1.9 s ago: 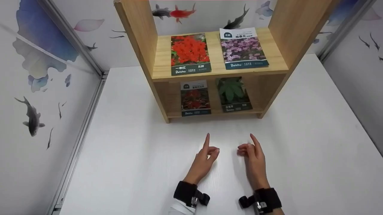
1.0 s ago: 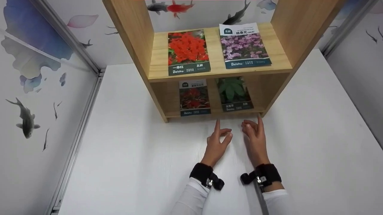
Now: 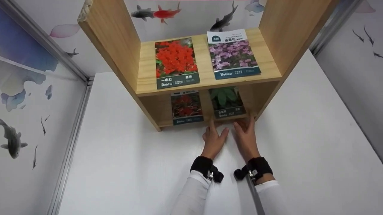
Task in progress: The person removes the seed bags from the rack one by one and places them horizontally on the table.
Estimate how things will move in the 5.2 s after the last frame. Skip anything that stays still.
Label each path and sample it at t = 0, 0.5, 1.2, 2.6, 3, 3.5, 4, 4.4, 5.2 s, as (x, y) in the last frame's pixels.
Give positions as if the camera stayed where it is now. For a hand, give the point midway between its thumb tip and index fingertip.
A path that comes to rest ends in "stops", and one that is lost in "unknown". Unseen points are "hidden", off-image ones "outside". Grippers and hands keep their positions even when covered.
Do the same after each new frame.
green leaf seed bag: (227, 102) (227, 102) (226, 101) (224, 112) (220, 119) (217, 129) (213, 138) (201, 142) (170, 150)
left hand: (223, 123) (222, 119) (222, 118) (220, 139) (213, 141) (207, 139) (202, 146) (189, 150) (164, 149)
right hand: (246, 119) (241, 118) (241, 115) (245, 129) (241, 135) (237, 144) (231, 142) (220, 146) (191, 151)

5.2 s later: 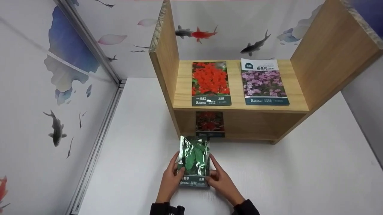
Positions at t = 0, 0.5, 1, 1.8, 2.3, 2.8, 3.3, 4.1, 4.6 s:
green leaf seed bag: (194, 162) (184, 164) (176, 165) (175, 162) (173, 162) stops
left hand: (185, 159) (175, 161) (168, 161) (169, 161) (167, 162) (166, 162) (165, 161) (156, 153) (181, 146)
right hand: (211, 165) (201, 167) (192, 167) (188, 165) (187, 164) (186, 165) (187, 165) (205, 155) (233, 141)

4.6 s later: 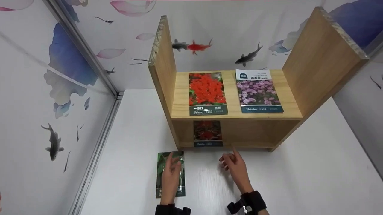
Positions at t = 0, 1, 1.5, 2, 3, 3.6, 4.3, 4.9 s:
red flower seed bag with white header: (208, 131) (208, 131) (208, 132) (208, 134) (213, 144) (210, 151) (208, 159) (201, 168)
left hand: (180, 156) (197, 146) (200, 139) (202, 142) (203, 153) (200, 161) (197, 168) (192, 178)
right hand: (231, 149) (233, 139) (218, 139) (219, 140) (225, 151) (222, 157) (222, 163) (216, 169)

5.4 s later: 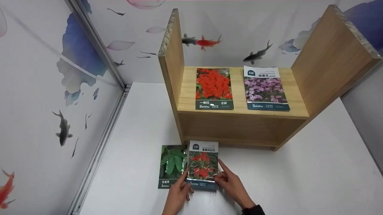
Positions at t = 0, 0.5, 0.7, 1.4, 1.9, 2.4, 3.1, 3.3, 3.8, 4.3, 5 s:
left hand: (193, 175) (192, 177) (191, 177) (191, 179) (192, 179) (192, 177) (192, 178) (192, 178) (193, 178) (206, 168) (229, 156)
right hand: (219, 168) (219, 171) (218, 174) (217, 178) (218, 179) (218, 180) (218, 181) (218, 181) (218, 176) (230, 164) (275, 147)

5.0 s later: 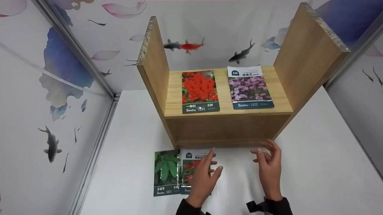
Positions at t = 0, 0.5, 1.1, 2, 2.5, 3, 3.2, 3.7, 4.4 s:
purple flower seed bag: (250, 88) (250, 88) (250, 88) (250, 88) (250, 88) (249, 90) (249, 92) (250, 98) (249, 112)
left hand: (220, 157) (229, 142) (236, 123) (240, 106) (241, 105) (240, 107) (240, 109) (236, 112) (232, 125)
right hand: (264, 144) (278, 129) (279, 117) (276, 101) (269, 102) (271, 103) (274, 105) (274, 111) (273, 127)

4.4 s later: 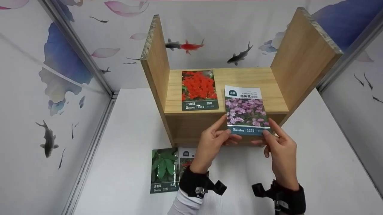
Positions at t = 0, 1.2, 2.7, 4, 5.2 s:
purple flower seed bag: (247, 110) (244, 131) (233, 158) (227, 171) (225, 167)
left hand: (230, 122) (226, 144) (219, 166) (216, 173) (215, 171)
right hand: (270, 125) (268, 142) (252, 161) (242, 177) (240, 171)

